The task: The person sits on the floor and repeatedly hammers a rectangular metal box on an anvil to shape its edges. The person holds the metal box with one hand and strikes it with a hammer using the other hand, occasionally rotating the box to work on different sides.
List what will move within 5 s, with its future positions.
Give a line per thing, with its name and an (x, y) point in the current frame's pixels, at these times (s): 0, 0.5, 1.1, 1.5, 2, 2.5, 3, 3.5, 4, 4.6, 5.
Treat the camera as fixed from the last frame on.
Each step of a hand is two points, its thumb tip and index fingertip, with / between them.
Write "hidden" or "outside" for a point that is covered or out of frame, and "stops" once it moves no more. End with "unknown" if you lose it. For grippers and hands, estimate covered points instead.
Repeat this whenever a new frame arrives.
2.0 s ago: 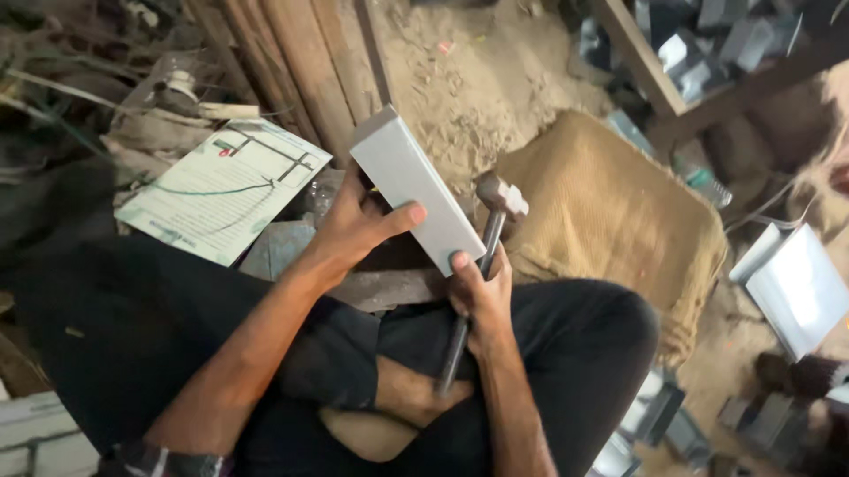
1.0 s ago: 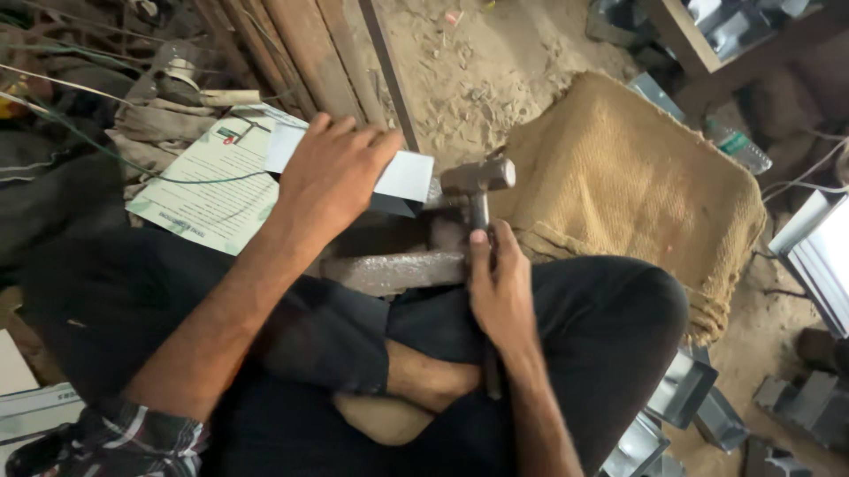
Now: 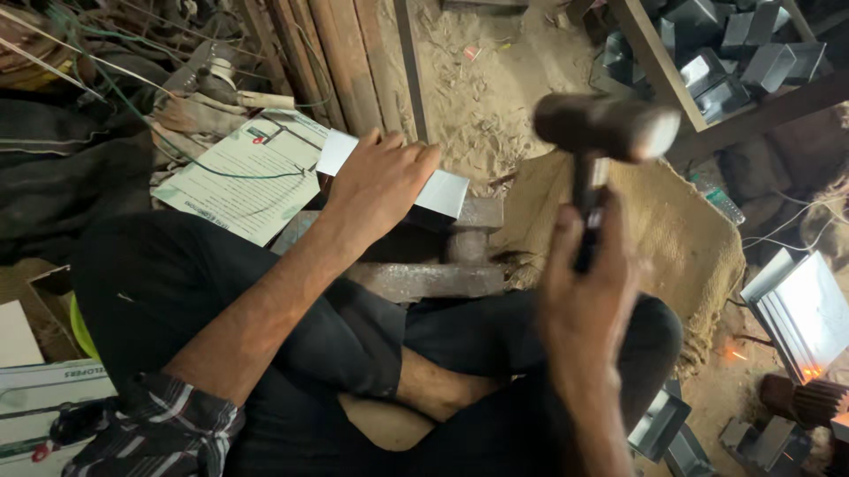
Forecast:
rectangular metal box: (393, 178) (391, 177) (392, 178) (394, 179) (400, 209) (441, 162) (433, 163) (440, 163) (440, 166) (447, 176) (446, 176)
hammer: (590, 219) (610, 216) (504, 261) (554, 277) (534, 285) (538, 283) (523, 260) (515, 243) (579, 196) (616, 141) (506, 128)
left hand: (417, 173)/(424, 158) (418, 168)/(424, 154) (420, 170)/(425, 156) (430, 223)/(436, 153) (427, 241)/(409, 150) (466, 222)/(417, 113) (457, 232)/(421, 119) (456, 225)/(418, 115) (454, 230)/(418, 118) (453, 239)/(425, 133) (453, 235)/(419, 129)
right hand: (559, 215)/(571, 200) (578, 215)/(605, 186) (487, 257)/(511, 235) (562, 266)/(537, 274) (541, 270)/(515, 268) (532, 277)/(525, 273) (501, 268)/(528, 225) (507, 244)/(521, 197) (561, 203)/(589, 148) (611, 133)/(662, 93) (507, 142)/(510, 107)

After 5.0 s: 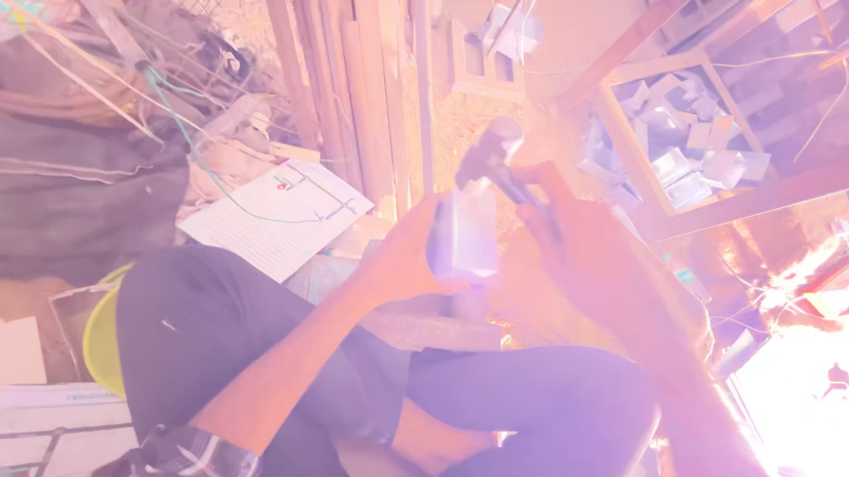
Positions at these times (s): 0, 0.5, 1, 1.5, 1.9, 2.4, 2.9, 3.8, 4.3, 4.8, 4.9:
rectangular metal box: (464, 236) (467, 243) (465, 236) (473, 227) (475, 223) (477, 223) (477, 226) (477, 227) (466, 228) (451, 242) (448, 247)
hammer: (528, 205) (708, 132) (603, 231) (500, 308) (497, 306) (500, 305) (502, 307) (502, 309) (499, 308) (493, 314) (490, 316)
left hand: (466, 291)/(443, 192) (464, 298)/(447, 199) (462, 293)/(444, 193) (478, 285)/(458, 186) (483, 284)/(468, 189) (487, 285)/(472, 195) (485, 288)/(475, 197) (486, 288)/(474, 196) (473, 284)/(472, 197) (406, 184)/(492, 197) (409, 191)/(475, 209)
right hand: (529, 218)/(532, 187) (678, 163)/(723, 124) (601, 225)/(607, 202) (497, 295)/(521, 285) (486, 300)/(525, 288) (486, 301)/(521, 290) (490, 300)/(519, 293) (490, 301)/(523, 293) (485, 303)/(525, 291) (480, 306)/(520, 290) (479, 309)/(512, 297)

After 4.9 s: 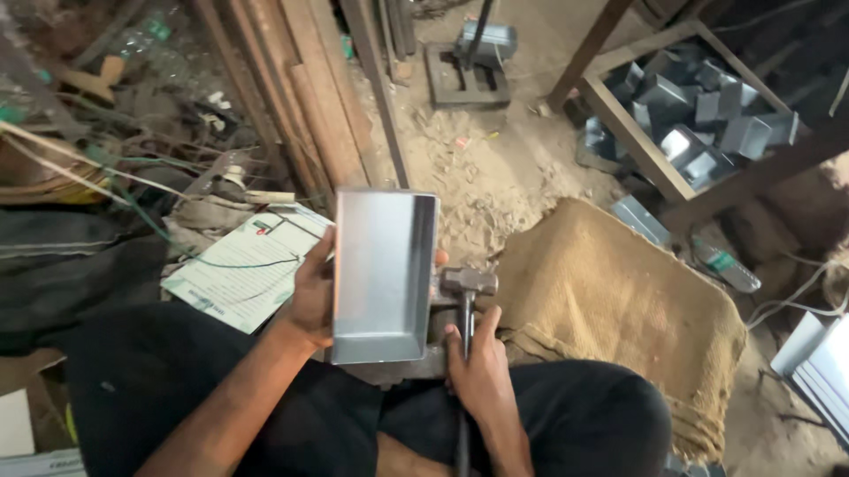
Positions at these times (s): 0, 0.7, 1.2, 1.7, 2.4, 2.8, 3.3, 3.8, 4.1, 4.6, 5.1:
rectangular metal box: (385, 276) (387, 315) (383, 319) (382, 319) (403, 292) (424, 305) (438, 307) (444, 306) (442, 308) (442, 306) (438, 338)
hammer: (467, 335) (474, 326) (494, 321) (473, 299) (518, 342) (512, 343) (587, 305) (544, 296) (536, 323) (539, 346) (599, 360)
left hand: (329, 228)/(411, 231) (387, 369)/(419, 276) (409, 356)/(400, 276) (411, 357)/(401, 270) (424, 342)/(406, 263) (429, 355)/(410, 255) (437, 364)/(422, 255) (440, 365)/(427, 256) (438, 365)/(426, 260) (439, 363)/(419, 256) (414, 377)/(423, 309)
right hand: (452, 330)/(489, 311) (476, 312)/(476, 293) (486, 323)/(502, 286) (468, 310)/(470, 264) (516, 338)/(528, 304) (511, 336)/(522, 308) (576, 325)/(603, 267) (534, 326)/(535, 264) (526, 345)/(531, 287) (522, 360)/(522, 312) (589, 374)/(616, 327)

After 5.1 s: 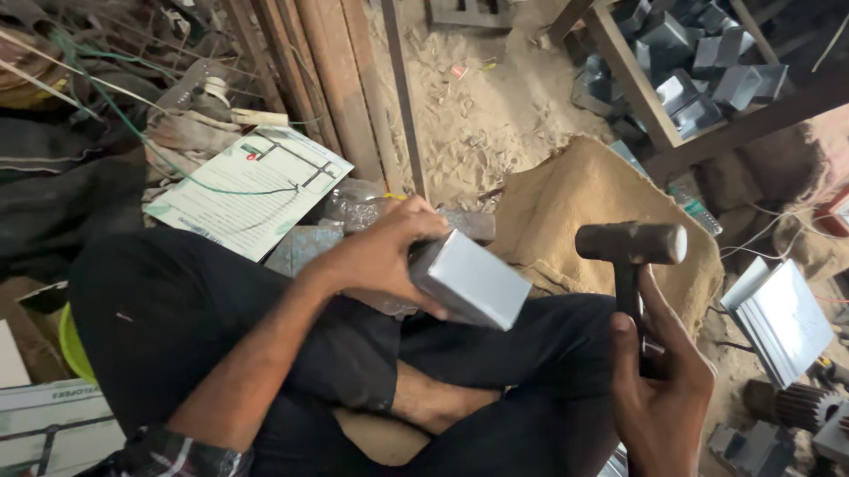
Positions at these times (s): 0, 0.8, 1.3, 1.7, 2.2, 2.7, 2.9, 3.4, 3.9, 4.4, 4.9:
rectangular metal box: (467, 280) (399, 219) (400, 225) (397, 223) (399, 225) (469, 230) (466, 232) stops
hammer: (631, 307) (578, 268) (546, 251) (509, 249) (526, 270) (579, 326) (601, 344) (585, 318) (646, 349) (610, 336) (515, 323)
left hand: (441, 317)/(451, 249) (430, 240)/(414, 202) (430, 243)/(415, 204) (423, 242)/(412, 202) (426, 241)/(416, 207) (487, 266)/(457, 238) (481, 270)/(456, 244) (475, 272)/(452, 248) (473, 273)/(451, 241) (471, 273)/(453, 246) (476, 280)/(442, 252)
right hand: (621, 320)/(651, 277) (563, 289)/(580, 234) (538, 272)/(544, 214) (506, 268)/(506, 206) (512, 280)/(532, 232) (559, 339)/(587, 289) (583, 357)/(611, 317) (578, 361)/(583, 305) (598, 376)/(618, 330) (538, 363)/(534, 297) (525, 361)/(515, 293)

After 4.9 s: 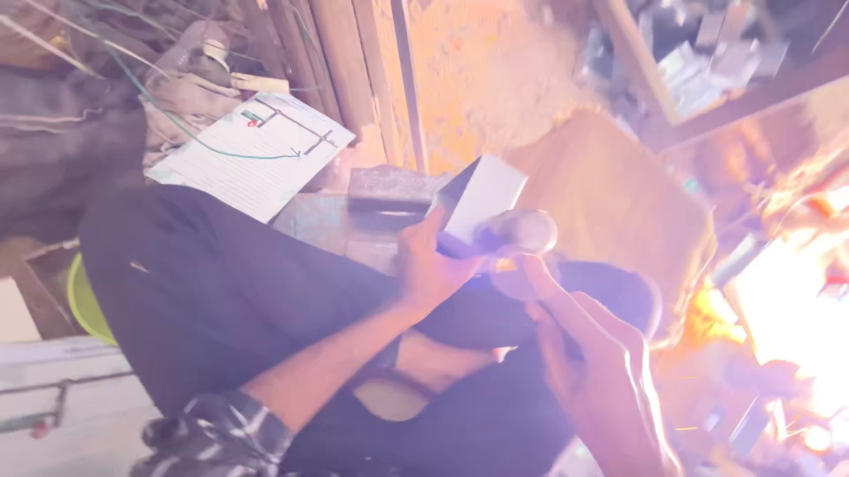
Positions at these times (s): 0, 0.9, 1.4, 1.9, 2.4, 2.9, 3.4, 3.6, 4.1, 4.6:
rectangular metal box: (479, 203) (477, 215) (497, 210) (436, 214) (437, 209) (352, 234) (385, 197) hidden hidden hidden
hammer: (537, 285) (550, 247) (595, 279) (618, 251) (571, 215) (489, 199) (534, 215) (529, 207) (577, 227) (526, 224)
left hand: (493, 249)/(459, 221) (493, 249)/(464, 233) (507, 253)/(485, 221) (458, 231)/(444, 202) (457, 231)/(442, 195) (383, 252)/(353, 228) (427, 267)/(412, 244) (489, 289)/(474, 264) (510, 290)/(494, 265) unknown
right hand: (545, 322)/(539, 255) (548, 289)/(544, 215) (582, 304)/(604, 253) (603, 266)/(619, 217) (552, 235)/(565, 176) (497, 222)/(511, 194) (512, 240)/(527, 207) (500, 230)/(518, 208) (536, 240)/(593, 214) (501, 254)/(555, 201)

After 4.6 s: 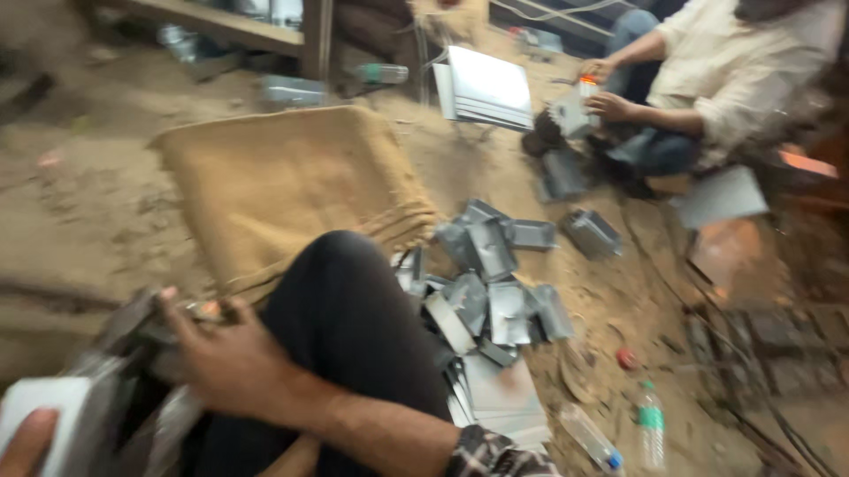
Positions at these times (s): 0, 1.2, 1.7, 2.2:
rectangular metal box: hidden (60, 460) outside hidden
hammer: (159, 347) (173, 352) (175, 362) hidden
right hand: (197, 371)/(172, 294) (180, 373)/(179, 287) (181, 318)/(171, 273) (146, 450)/(103, 387)

